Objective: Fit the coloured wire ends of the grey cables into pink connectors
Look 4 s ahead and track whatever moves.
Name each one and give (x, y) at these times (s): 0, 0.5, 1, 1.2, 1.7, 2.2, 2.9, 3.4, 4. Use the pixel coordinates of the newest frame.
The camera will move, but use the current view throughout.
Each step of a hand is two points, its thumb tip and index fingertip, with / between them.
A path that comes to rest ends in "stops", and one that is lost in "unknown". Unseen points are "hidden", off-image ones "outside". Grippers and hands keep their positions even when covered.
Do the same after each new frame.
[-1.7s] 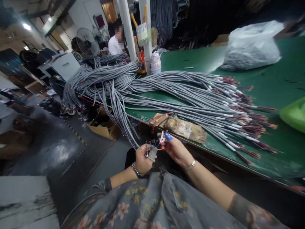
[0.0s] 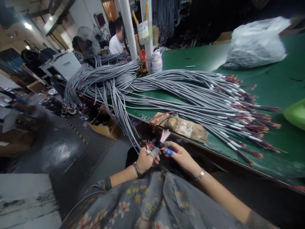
left hand: (161, 147)/(158, 156) (165, 154)/(163, 163) (163, 151)/(162, 161) (161, 149)/(160, 159) (165, 153)/(162, 160) (159, 146)/(160, 153) (162, 145)/(162, 152) (161, 147)/(160, 154) (160, 143)/(161, 150)
right hand: (162, 149)/(161, 147) (159, 149)/(160, 151) (159, 148)/(160, 150) (159, 147)/(161, 150) (159, 147)/(163, 151) (168, 134)/(164, 141) (169, 130)/(160, 137) stops

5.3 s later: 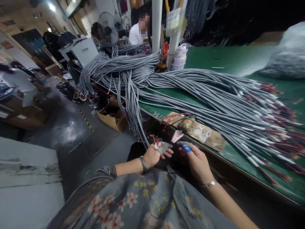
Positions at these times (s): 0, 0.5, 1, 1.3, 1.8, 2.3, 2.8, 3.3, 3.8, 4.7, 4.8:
bunch of grey cables with coloured wire ends: (142, 134) (144, 138) (146, 134) (145, 134) (145, 133) (144, 132) (143, 131) (146, 129) stops
left hand: (170, 144)/(172, 151) (174, 164)/(174, 163) (176, 151)/(171, 156) (178, 159)/(173, 157) (178, 158)/(169, 160) (170, 145)/(167, 152) (167, 144)/(161, 153) (173, 148)/(169, 153) (174, 147)/(169, 152) (174, 149)/(167, 156) (174, 148)/(167, 154)
right hand: (182, 146)/(178, 146) (170, 158)/(170, 156) (175, 146)/(176, 148) (170, 148)/(171, 148) (171, 149)/(173, 151) (169, 149)/(171, 154) (169, 152)/(170, 153) (181, 130)/(174, 136) (181, 131)/(172, 136) stops

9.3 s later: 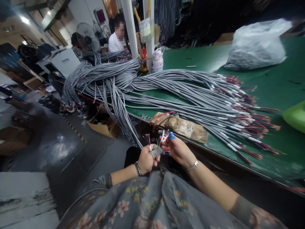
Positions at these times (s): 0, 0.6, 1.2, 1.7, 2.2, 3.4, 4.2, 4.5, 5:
right hand: (168, 132)/(162, 135) (166, 131)/(161, 134) (167, 132)/(162, 134) (166, 132)/(161, 135) (166, 131)/(163, 133) (164, 153)/(162, 150) (160, 147)/(162, 151) stops

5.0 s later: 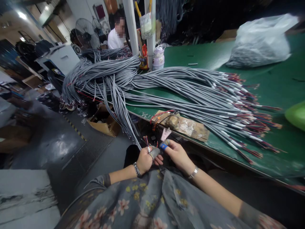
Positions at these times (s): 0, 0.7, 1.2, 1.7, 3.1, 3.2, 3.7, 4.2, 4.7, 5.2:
left hand: (161, 148)/(160, 154) (160, 147)/(159, 153) (156, 144)/(157, 151) (156, 143)/(156, 151) (156, 144)/(156, 151) (157, 145)/(156, 152) (157, 145)/(156, 153) (155, 144)/(155, 151) (161, 145)/(161, 151) (162, 145)/(161, 151)
right hand: (159, 144)/(162, 148) (159, 144)/(161, 148) (161, 144)/(161, 148) (160, 146)/(162, 150) (164, 146)/(166, 149) (165, 142)/(166, 149) (159, 146)/(160, 148) (164, 143)/(164, 148) (167, 128)/(161, 133) (166, 129)/(162, 133)

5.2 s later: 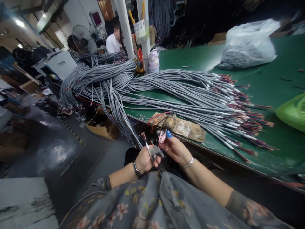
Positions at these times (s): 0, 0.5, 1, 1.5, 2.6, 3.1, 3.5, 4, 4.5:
left hand: (160, 147)/(160, 154) (160, 150)/(159, 157) (159, 146)/(158, 153) (160, 146)/(159, 153) (158, 146)/(159, 152) (158, 145)/(158, 152) (155, 145)/(155, 151) (156, 143)/(156, 150) (157, 143)/(156, 150)

